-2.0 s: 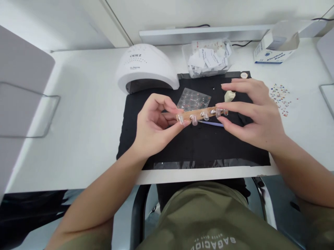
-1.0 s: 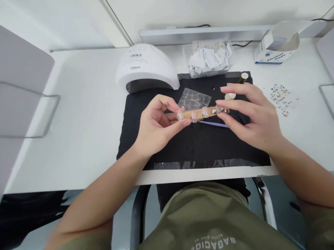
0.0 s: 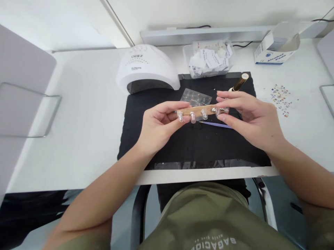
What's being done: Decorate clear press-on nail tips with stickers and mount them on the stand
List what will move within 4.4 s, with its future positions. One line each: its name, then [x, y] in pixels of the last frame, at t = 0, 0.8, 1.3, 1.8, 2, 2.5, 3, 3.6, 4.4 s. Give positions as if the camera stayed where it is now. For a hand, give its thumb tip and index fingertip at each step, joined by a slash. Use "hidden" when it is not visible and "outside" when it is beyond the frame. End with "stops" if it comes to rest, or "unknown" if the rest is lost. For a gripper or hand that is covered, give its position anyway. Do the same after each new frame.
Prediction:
wooden nail display stand: [202, 110] [202, 110] [203, 110] [203, 110] [203, 111] [204, 113] [205, 114] [205, 116] [198, 104]
clear press-on nail tip: [218, 111] [219, 112] [219, 112] [220, 114] [220, 116] [221, 118] [222, 120] [222, 122] [211, 97]
small metal nail holder peg: [214, 110] [215, 110] [214, 110] [215, 110] [216, 111] [217, 114] [218, 115] [219, 117] [207, 102]
left hand: [195, 119]/[188, 105] [194, 117]/[187, 106] [194, 117]/[187, 106] [196, 118]/[188, 108] [196, 119]/[189, 109] [197, 122]/[191, 109] [196, 122]/[192, 110] [198, 123]/[194, 112] [190, 109]/[182, 103]
right hand: [220, 117]/[214, 108] [220, 117]/[217, 110] [221, 116]/[215, 110] [221, 117]/[224, 92] [219, 118]/[218, 96] [218, 123]/[224, 99] [218, 125]/[225, 105] [218, 130]/[225, 111] [235, 105]/[239, 90]

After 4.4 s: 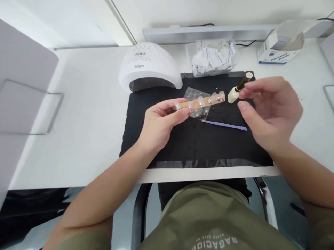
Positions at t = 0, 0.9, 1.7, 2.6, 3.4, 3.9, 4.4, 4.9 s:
wooden nail display stand: [201, 103] [207, 108] [203, 103] [171, 94] [166, 97] [151, 99] [154, 117] [155, 117]
clear press-on nail tip: [214, 96] [222, 96] [217, 116] [199, 140] [203, 139] stops
small metal nail holder peg: [210, 101] [219, 103] [214, 117] [200, 142] [202, 140] stops
left hand: [193, 108]/[185, 102] [200, 117]/[187, 114] [198, 113]/[182, 112] [165, 103]/[152, 93] [161, 102]/[149, 95] [153, 112]/[133, 105] [153, 130]/[141, 130] [166, 140]/[158, 135]
right hand: [239, 104]/[244, 89] [219, 113]/[214, 100] [215, 118]/[209, 121] [202, 140]/[201, 144] [204, 145]/[202, 143] [202, 147]/[202, 143] [202, 146]/[205, 142] [204, 144]/[206, 141]

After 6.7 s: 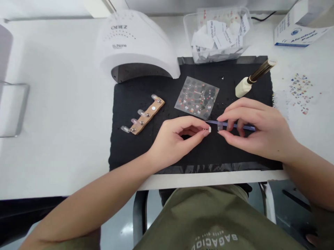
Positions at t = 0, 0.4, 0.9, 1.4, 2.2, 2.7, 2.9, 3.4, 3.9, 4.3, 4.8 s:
clear press-on nail tip: [220, 126] [213, 136] [214, 135] [213, 138] [212, 144] [210, 142] [213, 147] [216, 147] [217, 151] [216, 152] [211, 139]
small metal nail holder peg: [209, 129] [209, 132] [211, 135] [211, 138] [211, 144] [209, 142] [212, 145] [215, 146] hidden hidden hidden
left hand: [210, 134]/[210, 132] [211, 136]/[214, 136] [210, 135]/[215, 139] [224, 151]/[216, 143] [223, 162]/[213, 149] [219, 150]/[213, 145] [220, 155]/[216, 147] [222, 162]/[219, 149] [221, 162]/[220, 153] [222, 166]/[220, 156] [218, 150]/[215, 144]
right hand: [222, 129]/[217, 126] [215, 138]/[209, 136] [216, 136]/[210, 138] [213, 142]/[208, 142] [211, 152]/[202, 146] [208, 168]/[198, 132] [201, 164]/[207, 151] [203, 165]/[220, 153] [206, 163]/[218, 156] [205, 166]/[217, 158] [205, 157]/[206, 142]

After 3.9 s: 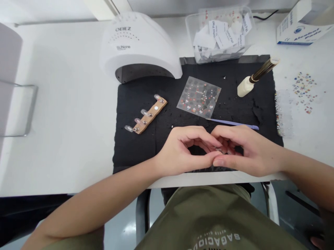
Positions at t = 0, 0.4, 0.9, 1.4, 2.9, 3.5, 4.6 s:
clear press-on nail tip: [219, 150] [219, 151] [213, 138] [214, 137] [209, 126] [214, 130] [206, 141]
purple tweezers: [233, 124] [233, 124] [233, 124] [233, 124] [223, 116] [221, 116] [244, 120]
left hand: [223, 161]/[223, 151] [224, 164]/[223, 155] [221, 149]/[217, 142] [215, 144]/[216, 141] [220, 144]/[212, 131] [218, 136]/[212, 132] [192, 111]/[185, 103]
right hand: [208, 162]/[221, 155] [207, 165]/[219, 157] [207, 156]/[208, 141] [218, 142]/[210, 136] [219, 134]/[212, 140] [214, 133]/[212, 136] [204, 139]/[205, 145]

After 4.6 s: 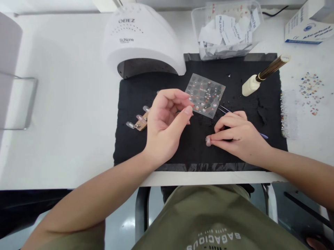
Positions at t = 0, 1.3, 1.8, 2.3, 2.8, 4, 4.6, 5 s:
clear nail sticker sheet: [205, 95] [211, 97] [220, 88] [202, 96] [205, 92] [216, 87] [192, 105] [199, 108]
left hand: [196, 109]/[189, 100] [209, 110]/[193, 108] [208, 115]/[192, 91] [217, 126]/[204, 106] [209, 123]/[201, 112] [210, 119]/[206, 115] [218, 132]/[212, 116] [219, 138]/[211, 113]
right hand: [206, 138]/[207, 144] [224, 114]/[217, 101] [232, 122]/[220, 101] [225, 128]/[211, 112] [228, 126]/[221, 109] [234, 119]/[224, 108] [221, 135]/[212, 133] [224, 132]/[218, 134]

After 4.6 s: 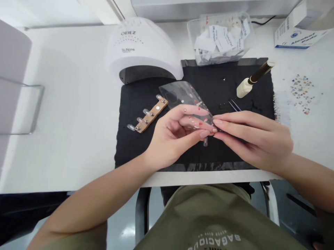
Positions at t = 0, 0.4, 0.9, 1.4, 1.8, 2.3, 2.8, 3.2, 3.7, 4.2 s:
clear nail sticker sheet: [188, 106] [193, 109] [194, 121] [196, 110] [181, 107] [185, 108] [184, 98] [185, 92] [185, 95] [198, 102]
left hand: [213, 131]/[207, 117] [214, 137]/[206, 113] [212, 138]/[216, 136] [214, 138]/[220, 138] [214, 134]/[219, 135] [213, 137]/[217, 133] unknown
right hand: [217, 134]/[208, 132] [219, 132]/[213, 133] [219, 130]/[213, 136] [218, 130]/[210, 132] [220, 129]/[208, 122] [224, 124]/[216, 121] [226, 128]/[216, 121] [227, 127]/[216, 122] [224, 131]/[210, 125] [226, 129]/[216, 127]

